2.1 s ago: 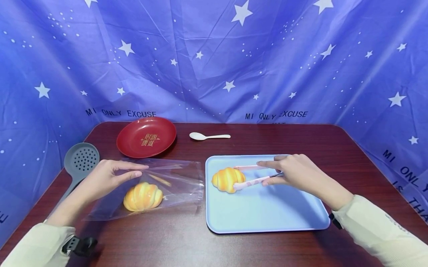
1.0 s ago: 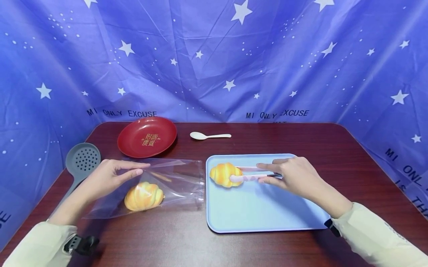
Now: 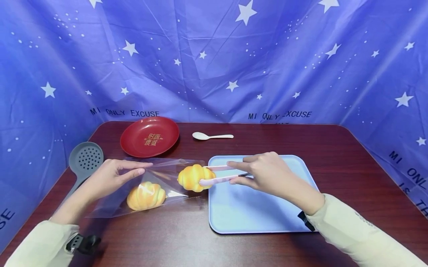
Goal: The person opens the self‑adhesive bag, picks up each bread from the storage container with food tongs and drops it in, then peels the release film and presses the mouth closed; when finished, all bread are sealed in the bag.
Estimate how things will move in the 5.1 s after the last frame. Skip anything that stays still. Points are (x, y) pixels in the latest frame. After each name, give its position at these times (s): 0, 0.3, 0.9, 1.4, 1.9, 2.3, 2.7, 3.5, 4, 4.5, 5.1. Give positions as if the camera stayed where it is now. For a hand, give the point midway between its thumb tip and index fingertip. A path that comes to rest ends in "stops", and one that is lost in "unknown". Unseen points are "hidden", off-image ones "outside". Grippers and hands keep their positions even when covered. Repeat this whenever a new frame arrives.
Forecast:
golden croissant bread: (196, 177) (189, 177) (174, 176) (166, 173) (162, 171) (162, 171) (160, 172) (159, 174) stops
pink-tipped metal food tongs: (237, 172) (228, 172) (213, 172) (205, 170) (198, 170) (197, 169) (196, 169) (193, 172) (189, 173) (194, 172) (217, 172)
right hand: (231, 174) (223, 175) (206, 175) (197, 173) (191, 172) (189, 170) (189, 172) (186, 174) (182, 174) (189, 174) (212, 175)

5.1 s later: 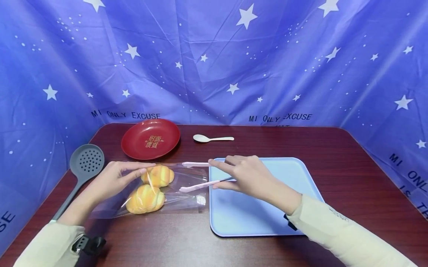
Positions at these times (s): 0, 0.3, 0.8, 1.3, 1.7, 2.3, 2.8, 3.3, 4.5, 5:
pink-tipped metal food tongs: (218, 174) (235, 170) (265, 164) (294, 162) (313, 161) (331, 168) (345, 178) (345, 184) (341, 189) (340, 189)
right hand: (213, 177) (230, 172) (262, 165) (291, 162) (312, 163) (335, 169) (349, 177) (349, 182) (343, 194) (346, 180)

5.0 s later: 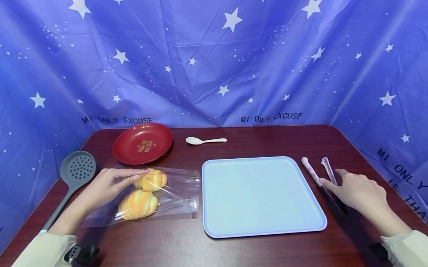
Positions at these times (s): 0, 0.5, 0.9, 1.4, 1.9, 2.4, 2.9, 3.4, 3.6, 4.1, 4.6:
left hand: (145, 176) (145, 177) (145, 176) (146, 176) (147, 176) (146, 175) (146, 175) (146, 176) (147, 177) (153, 174) (179, 165)
right hand: (335, 176) (310, 165) (273, 163) (237, 170) (211, 186) (192, 199) (184, 207) (180, 213) (179, 215) (177, 225) (176, 228)

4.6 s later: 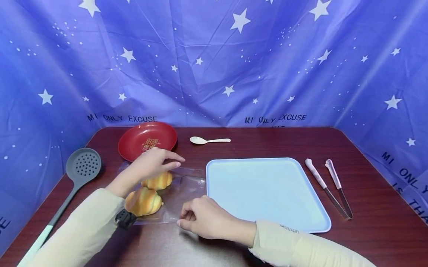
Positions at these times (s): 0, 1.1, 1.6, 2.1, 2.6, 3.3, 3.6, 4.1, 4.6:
clear plastic self-adhesive bag: (152, 196) (154, 192) (155, 193) (163, 186) (178, 168) (174, 168) (169, 161) (168, 164) (168, 164)
golden croissant bread: (157, 180) (158, 179) (156, 175) (155, 173) (164, 163) (158, 170) (153, 168) (153, 175) (153, 177)
golden croissant bread: (143, 202) (150, 202) (154, 202) (168, 198) (188, 175) (186, 179) (184, 170) (185, 177) (182, 175)
left hand: (184, 164) (190, 166) (179, 153) (166, 139) (156, 131) (144, 136) (131, 132) (132, 137) (130, 140)
right hand: (181, 227) (186, 220) (196, 202) (211, 182) (217, 156) (211, 149) (213, 141) (205, 137) (209, 142)

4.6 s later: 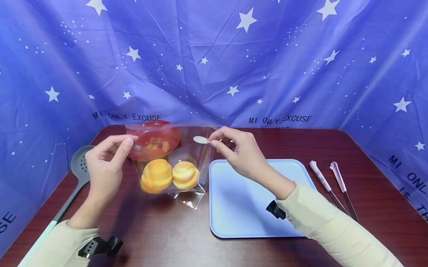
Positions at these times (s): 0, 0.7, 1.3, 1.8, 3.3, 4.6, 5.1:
golden croissant bread: (185, 175) (190, 177) (191, 177) (191, 177) (190, 187) (185, 180) (187, 179)
right hand: (213, 142) (215, 143) (212, 141) (204, 142) (215, 151) (207, 146) (207, 144)

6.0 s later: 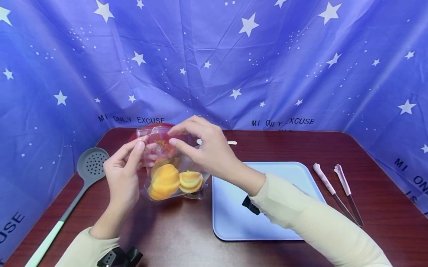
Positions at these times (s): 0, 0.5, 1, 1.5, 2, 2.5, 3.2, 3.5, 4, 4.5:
clear plastic self-adhesive bag: (178, 164) (179, 165) (180, 165) (180, 166) (180, 168) (180, 170) stops
golden croissant bread: (165, 182) (167, 185) (168, 184) (166, 184) (167, 185) (168, 187) (168, 188) stops
left hand: (147, 141) (156, 143) (161, 146) (163, 148) (167, 151) (170, 154) (173, 156) (172, 154) (177, 153) (179, 155)
right hand: (172, 139) (158, 140) (160, 142) (164, 142) (168, 142) (171, 143) (174, 145) (174, 146) (174, 148) (178, 150)

